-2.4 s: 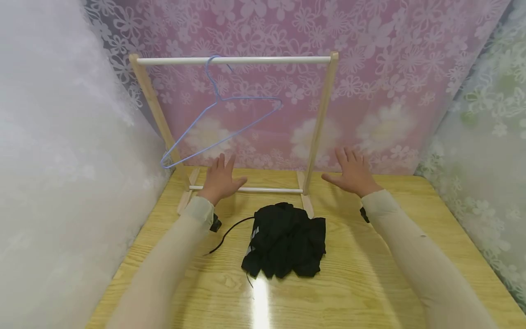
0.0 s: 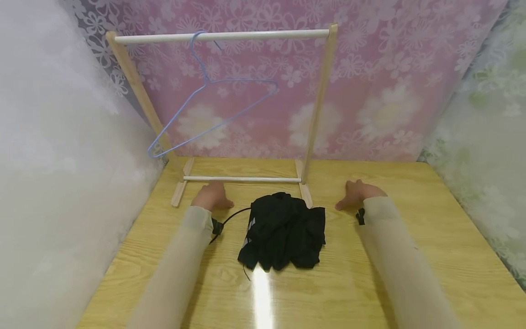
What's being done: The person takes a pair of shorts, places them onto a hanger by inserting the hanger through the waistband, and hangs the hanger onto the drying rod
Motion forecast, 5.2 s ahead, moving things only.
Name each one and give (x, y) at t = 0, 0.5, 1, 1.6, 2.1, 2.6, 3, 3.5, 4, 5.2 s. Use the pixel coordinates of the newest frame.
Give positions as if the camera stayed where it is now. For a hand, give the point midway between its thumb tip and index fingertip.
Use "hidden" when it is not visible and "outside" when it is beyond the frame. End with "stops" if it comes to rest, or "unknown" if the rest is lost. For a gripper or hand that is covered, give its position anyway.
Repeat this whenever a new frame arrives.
black shorts: (284, 230) (284, 230) (285, 236) (286, 220) (278, 208) (283, 204) (286, 199) (286, 201) (284, 196) (274, 207)
left hand: (238, 201) (278, 206) (283, 218) (276, 189) (278, 180) (277, 177) (279, 178) (283, 188) (283, 183) (260, 175)
right hand: (346, 197) (317, 194) (307, 202) (303, 197) (295, 209) (299, 186) (310, 164) (325, 161) (312, 172) (297, 184)

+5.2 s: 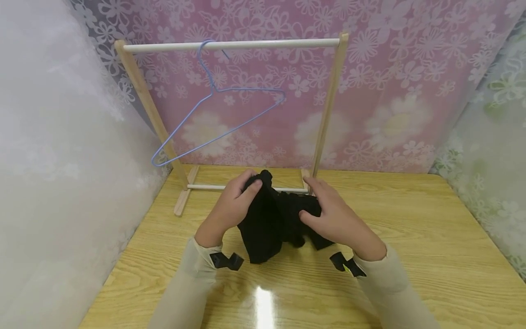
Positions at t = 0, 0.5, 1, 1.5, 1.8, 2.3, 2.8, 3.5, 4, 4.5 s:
black shorts: (279, 218) (278, 218) (279, 218) (281, 210) (282, 211) (282, 208) (283, 205) (284, 207) (283, 214) (285, 209)
left hand: (266, 185) (272, 188) (273, 186) (260, 174) (258, 178) (253, 175) (249, 170) (251, 173) (253, 177) (254, 179)
right hand: (304, 194) (285, 229) (286, 235) (316, 196) (329, 179) (333, 167) (342, 166) (341, 165) (336, 196) (340, 174)

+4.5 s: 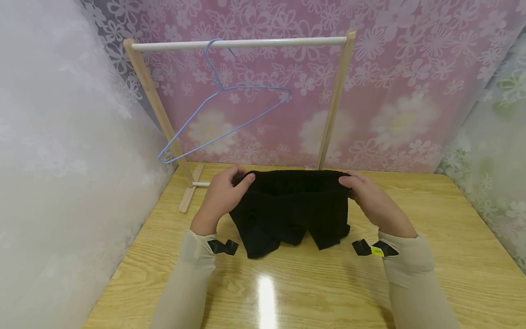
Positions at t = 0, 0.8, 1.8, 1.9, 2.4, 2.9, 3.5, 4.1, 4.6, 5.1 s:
black shorts: (290, 207) (297, 215) (297, 217) (297, 217) (298, 217) (298, 217) (299, 218) (299, 217) (300, 217) (302, 214)
blue wire hanger: (222, 96) (222, 96) (222, 96) (222, 96) (228, 96) (231, 96) (220, 96) (214, 91) (216, 98) (227, 128)
left hand: (259, 177) (265, 186) (185, 140) (186, 140) (193, 153) (205, 158) (190, 159) (192, 162) (182, 168) (179, 169)

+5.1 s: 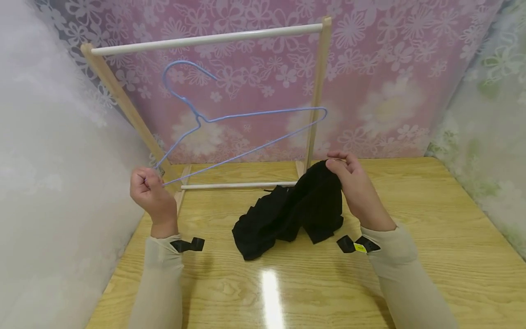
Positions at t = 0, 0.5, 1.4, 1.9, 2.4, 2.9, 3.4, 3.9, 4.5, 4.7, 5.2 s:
blue wire hanger: (205, 128) (226, 139) (227, 152) (224, 150) (228, 149) (240, 154) (274, 163) (300, 165) (307, 170) (306, 168) (322, 156)
left hand: (159, 175) (168, 180) (164, 182) (160, 182) (161, 183) (165, 183) (193, 183) (220, 185) (230, 188) (221, 181) (249, 207)
right hand: (332, 158) (340, 156) (346, 153) (341, 156) (333, 161) (315, 171) (313, 172) (318, 171) (316, 174) (318, 172) (331, 162)

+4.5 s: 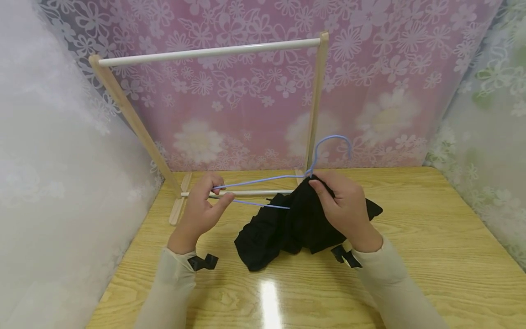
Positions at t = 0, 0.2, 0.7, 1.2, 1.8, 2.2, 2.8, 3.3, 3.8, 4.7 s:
black shorts: (296, 221) (296, 222) (299, 218) (298, 219) (294, 220) (287, 219) (285, 217) (280, 214) (278, 216) (282, 217)
blue wire hanger: (306, 176) (305, 175) (321, 164) (319, 164) (318, 165) (313, 165) (317, 159) (319, 160) (314, 167) (315, 167)
left hand: (230, 194) (222, 187) (249, 213) (277, 234) (257, 209) (247, 193) (232, 194) (218, 187) (214, 187) (225, 190)
right hand: (315, 181) (316, 178) (329, 169) (326, 169) (327, 171) (321, 172) (326, 167) (329, 166) (323, 172) (325, 171)

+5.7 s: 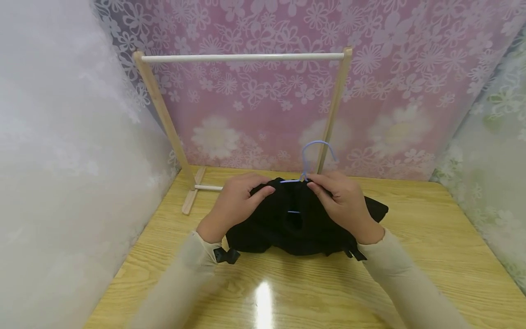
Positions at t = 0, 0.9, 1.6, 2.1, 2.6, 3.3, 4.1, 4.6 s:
black shorts: (294, 221) (293, 228) (289, 234) (286, 228) (285, 185) (274, 188) (223, 180) (248, 194)
blue wire hanger: (305, 178) (290, 191) (297, 201) (298, 186) (302, 160) (262, 140) (179, 121) (221, 144)
left hand: (280, 187) (299, 198) (301, 205) (297, 186) (308, 217) (244, 172) (170, 148) (205, 159)
right hand: (312, 183) (302, 194) (309, 222) (311, 211) (302, 187) (341, 175) (352, 169) (345, 164)

